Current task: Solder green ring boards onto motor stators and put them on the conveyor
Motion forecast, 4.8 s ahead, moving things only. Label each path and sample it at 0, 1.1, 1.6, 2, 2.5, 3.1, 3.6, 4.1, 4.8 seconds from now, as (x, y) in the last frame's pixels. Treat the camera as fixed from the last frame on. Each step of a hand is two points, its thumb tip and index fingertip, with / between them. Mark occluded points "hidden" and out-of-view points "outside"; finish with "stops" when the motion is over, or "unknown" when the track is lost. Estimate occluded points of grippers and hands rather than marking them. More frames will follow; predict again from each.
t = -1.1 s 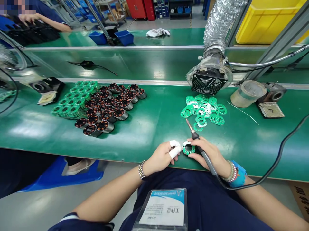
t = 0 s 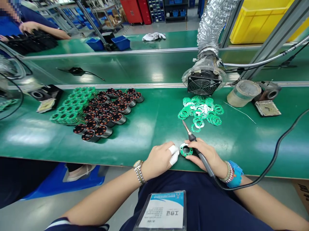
soldering iron: (200, 155) (217, 135) (208, 134) (204, 131) (210, 137) (202, 154) (203, 153) (211, 154) (215, 153)
motor stator with green ring board: (186, 150) (185, 133) (169, 64) (138, 80) stops
copper-wound motor stator: (138, 98) (138, 98) (138, 98) (148, 108) (163, 124) (172, 146) (178, 157) (171, 154) (173, 150)
left hand: (177, 153)/(177, 155) (187, 148)/(186, 136) (172, 79)/(165, 75) (151, 97)/(147, 88) (165, 129)/(164, 126) (176, 153)/(175, 139) (182, 167)/(179, 149) (174, 163)/(176, 148) (174, 157)/(177, 145)
right hand: (188, 156)/(187, 148) (209, 134)/(205, 127) (205, 132)/(199, 128) (203, 129)/(196, 126) (205, 132)/(200, 129) (193, 152)/(188, 145) (192, 152)/(191, 145) (197, 151)/(195, 148) (204, 152)/(198, 151)

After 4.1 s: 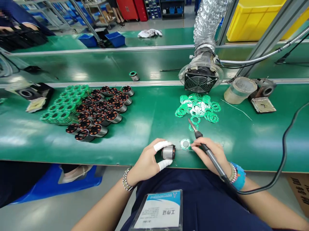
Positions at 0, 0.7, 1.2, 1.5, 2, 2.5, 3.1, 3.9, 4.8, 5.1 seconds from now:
soldering iron: (208, 151) (212, 149) (212, 150) (212, 150) (213, 147) (212, 150) (207, 146) (191, 146) (197, 143) (196, 142)
copper-wound motor stator: (168, 152) (170, 148) (170, 148) (170, 148) (170, 148) (170, 147) (176, 147) (172, 147) (177, 146) (177, 147)
green ring board: (186, 144) (185, 143) (185, 143) (185, 143) (185, 143) (185, 143) (193, 147) (178, 144) (178, 145) (177, 147)
left hand: (171, 160)/(173, 145) (171, 155)/(174, 142) (171, 154)/(173, 142) (171, 155)/(173, 142) (171, 155)/(174, 142) (171, 155)/(173, 142) (179, 153)/(180, 139) (181, 153)/(176, 136) (180, 155)/(178, 133) (180, 155)/(178, 137)
right hand: (194, 148)/(192, 145) (201, 149)/(195, 148) (201, 149)/(195, 148) (200, 149)/(195, 148) (201, 147)/(197, 142) (201, 149)/(196, 146) (194, 149)/(193, 138) (177, 151)/(176, 136) (188, 145)/(184, 136) (185, 145)/(182, 132)

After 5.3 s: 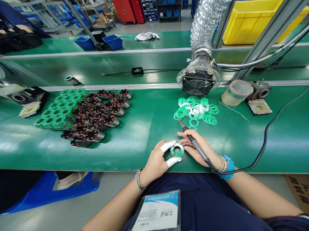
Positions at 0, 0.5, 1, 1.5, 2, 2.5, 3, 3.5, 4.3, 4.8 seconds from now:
soldering iron: (194, 143) (197, 157) (192, 157) (193, 155) (193, 155) (187, 154) (201, 156) (207, 158) (192, 154) (190, 160)
left hand: (179, 159)/(177, 142) (180, 158)/(176, 143) (182, 159)/(176, 144) (163, 152)/(165, 152) (173, 153)/(175, 152) (176, 153)/(173, 152) (173, 150)/(170, 150) (172, 150)/(170, 150) (170, 157)/(173, 154) (176, 154)/(172, 154)
right hand: (184, 147)/(181, 136) (191, 153)/(183, 147) (182, 158)/(178, 147) (181, 156)/(177, 146) (182, 157)/(177, 146) (178, 150)/(171, 147) (190, 155)/(184, 148) (194, 156)/(187, 154) (181, 156)/(175, 146) (180, 155)/(173, 151)

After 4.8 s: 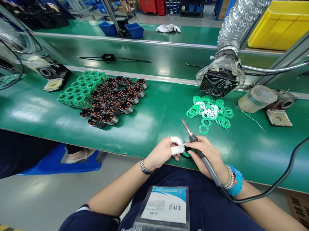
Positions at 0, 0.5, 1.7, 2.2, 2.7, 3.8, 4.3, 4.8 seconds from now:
soldering iron: (203, 158) (214, 161) (202, 153) (203, 159) (198, 159) (223, 171) (207, 162) (207, 151)
copper-wound motor stator: (187, 151) (188, 150) (188, 150) (190, 151) (187, 151) (189, 151) (189, 151) (189, 145)
green ring board: (187, 150) (188, 150) (188, 150) (191, 150) (187, 150) (189, 150) (189, 150) (190, 143)
left hand: (188, 150)/(183, 150) (185, 150)/(181, 151) (182, 146)/(180, 148) (190, 153)/(187, 154) (185, 152)/(183, 154) (183, 151)/(181, 151) (183, 152)/(182, 153) (184, 147)/(183, 148)
right hand: (192, 152)/(187, 146) (200, 153)/(196, 150) (194, 152)/(184, 147) (191, 157)/(190, 145) (190, 152)/(185, 146) (210, 166)/(201, 161) (193, 160)/(193, 149) (192, 150)/(194, 138)

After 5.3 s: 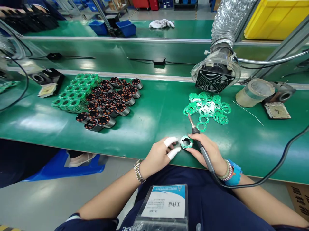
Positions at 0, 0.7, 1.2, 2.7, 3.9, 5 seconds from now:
left hand: (179, 148)/(179, 143) (179, 147)/(180, 144) (183, 143)/(179, 149) (176, 145)/(178, 142) (178, 144)/(176, 142) (184, 142)/(180, 144)

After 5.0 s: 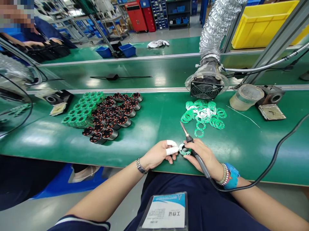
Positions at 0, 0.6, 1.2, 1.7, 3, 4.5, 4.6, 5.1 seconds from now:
soldering iron: (197, 157) (199, 153) (199, 156) (200, 156) (199, 157) (210, 133) (209, 132) (211, 136)
copper-wound motor stator: (185, 150) (185, 151) (185, 152) (185, 151) (186, 150) (167, 81) (166, 80) (160, 80)
green ring board: (185, 149) (185, 150) (185, 151) (185, 150) (186, 149) (167, 78) (166, 77) (159, 77)
left hand: (181, 149)/(178, 152) (182, 146)/(182, 144) (179, 148)/(179, 152) (179, 149)/(179, 153) (182, 149)/(179, 153) (172, 85)/(163, 76) (170, 86)/(161, 75) (134, 118)/(128, 106)
right hand: (186, 156)/(184, 149) (188, 155)/(185, 144) (188, 156)/(185, 146) (187, 156)/(185, 146) (187, 156)/(186, 148) (207, 131)/(200, 123) (207, 131)/(199, 123) (207, 135)/(201, 129)

